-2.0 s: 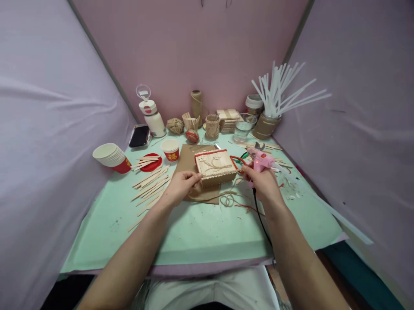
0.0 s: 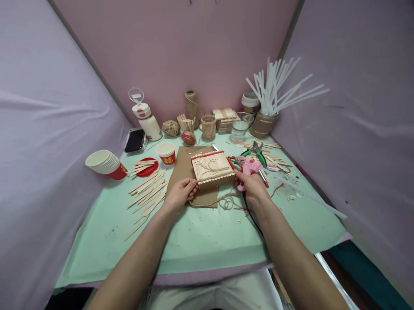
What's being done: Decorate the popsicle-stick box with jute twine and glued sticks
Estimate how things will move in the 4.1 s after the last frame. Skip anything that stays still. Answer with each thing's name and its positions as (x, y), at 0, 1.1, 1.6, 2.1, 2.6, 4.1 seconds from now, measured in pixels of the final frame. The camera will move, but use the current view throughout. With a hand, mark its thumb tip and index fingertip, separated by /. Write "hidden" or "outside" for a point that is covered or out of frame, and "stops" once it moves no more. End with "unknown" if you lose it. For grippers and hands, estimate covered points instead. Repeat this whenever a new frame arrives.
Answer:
pink hot glue gun: (250, 168) (262, 171) (236, 175) (197, 194) (213, 197) (252, 196)
popsicle-stick box with red trim: (212, 169) (212, 169) (207, 170) (196, 173) stops
length of jute twine: (215, 201) (214, 211) (207, 219) (189, 231) (187, 230) (217, 205)
left hand: (199, 179)/(197, 187) (204, 181)/(204, 184) (198, 192)/(198, 195) (183, 203)/(184, 207) (175, 202)/(177, 206) (219, 176)/(214, 175)
right hand: (232, 169)/(237, 171) (246, 173)/(242, 169) (225, 184)/(227, 170) (192, 205)/(193, 179) (205, 202)/(208, 178) (252, 188)/(239, 203)

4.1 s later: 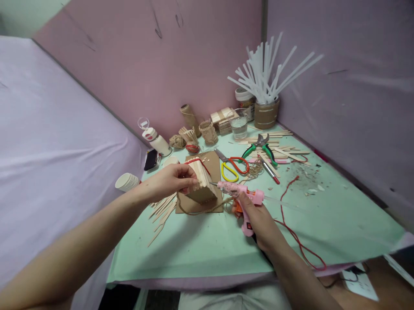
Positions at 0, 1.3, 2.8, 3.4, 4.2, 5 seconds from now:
pink hot glue gun: (244, 198) (241, 195) (242, 194) (254, 194) (306, 196) (305, 201)
length of jute twine: (202, 212) (207, 209) (208, 209) (209, 209) (212, 209) (204, 207)
left hand: (201, 184)/(199, 183) (208, 180)/(201, 183) (208, 180)/(202, 184) (208, 178)/(203, 181) (211, 179)/(206, 183) (207, 180)/(204, 183)
right hand: (240, 191)/(233, 206) (240, 188)/(234, 205) (238, 188)/(234, 206) (247, 190)/(238, 196) (303, 201)/(315, 201) (212, 191)/(211, 185)

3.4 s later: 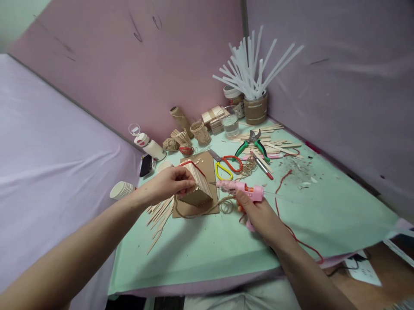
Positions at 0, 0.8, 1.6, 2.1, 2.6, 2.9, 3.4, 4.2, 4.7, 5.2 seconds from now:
pink hot glue gun: (246, 194) (298, 190) (296, 194) stops
left hand: (198, 182)/(194, 185) (201, 183)/(196, 186) (198, 183)/(195, 186) (197, 183)/(195, 186) (193, 184)/(191, 188) (194, 184)/(191, 188) (194, 185)/(191, 188) (192, 187)/(194, 187) stops
right hand: (237, 190)/(231, 197) (296, 196)/(308, 195) (203, 194)/(202, 188) (203, 191)/(201, 189) (201, 191)/(201, 191) (202, 191)/(201, 191) (202, 191)/(201, 192) (201, 192)/(200, 191) (202, 189)/(200, 189) (201, 189)/(199, 189)

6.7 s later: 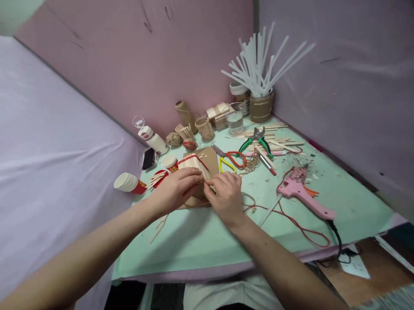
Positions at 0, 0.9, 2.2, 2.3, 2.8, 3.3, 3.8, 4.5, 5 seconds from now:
pink hot glue gun: (298, 190) (298, 190) (274, 193) (271, 193) (248, 196) (239, 196) (236, 195) stops
length of jute twine: (199, 204) (211, 201) (201, 203) (200, 203) (192, 203) (190, 203) stops
left hand: (197, 185)/(206, 181) (191, 190)/(199, 179) (184, 187)/(198, 182) (184, 186)/(197, 182) (184, 179)/(189, 181) stops
right hand: (206, 182)/(206, 186) (262, 187)/(264, 177) unknown

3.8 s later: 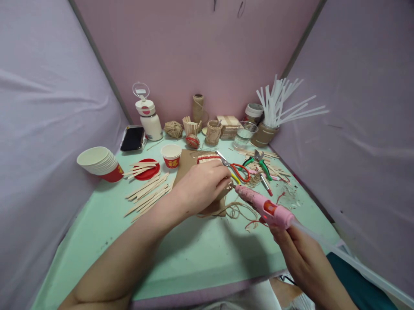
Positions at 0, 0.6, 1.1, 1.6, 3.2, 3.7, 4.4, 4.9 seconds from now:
pink hot glue gun: (268, 209) (268, 209) (268, 210) (265, 210) hidden (301, 211) (301, 217) (301, 217)
length of jute twine: (224, 208) (224, 209) (224, 209) (224, 209) (228, 208) (232, 207) (232, 209) (235, 209)
left hand: (229, 179)/(229, 182) (229, 179)/(228, 182) (228, 178)/(228, 183) (227, 178)/(226, 183) (225, 183)/(233, 184) (220, 186)/(229, 187) stops

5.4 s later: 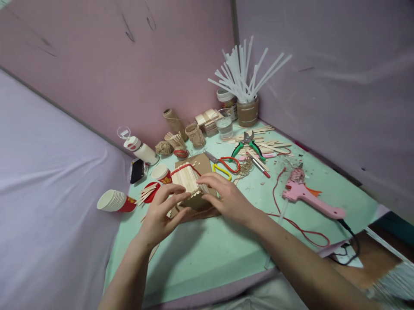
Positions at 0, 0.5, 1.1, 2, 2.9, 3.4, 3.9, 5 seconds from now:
length of jute twine: (204, 214) (215, 205) (211, 213) (204, 215) (218, 206) (217, 211) (212, 214) (206, 219)
left hand: (186, 207)/(191, 195) (183, 204)/(193, 194) (185, 206)/(191, 196) (188, 206)/(192, 196) (177, 203)/(184, 197) (176, 205)/(182, 197) stops
right hand: (206, 193)/(196, 184) (220, 182)/(213, 186) (204, 188)/(201, 190) (202, 194)/(200, 197) (194, 191)/(190, 197) (194, 199)/(190, 204) (194, 200)/(190, 206) (194, 202)/(181, 205)

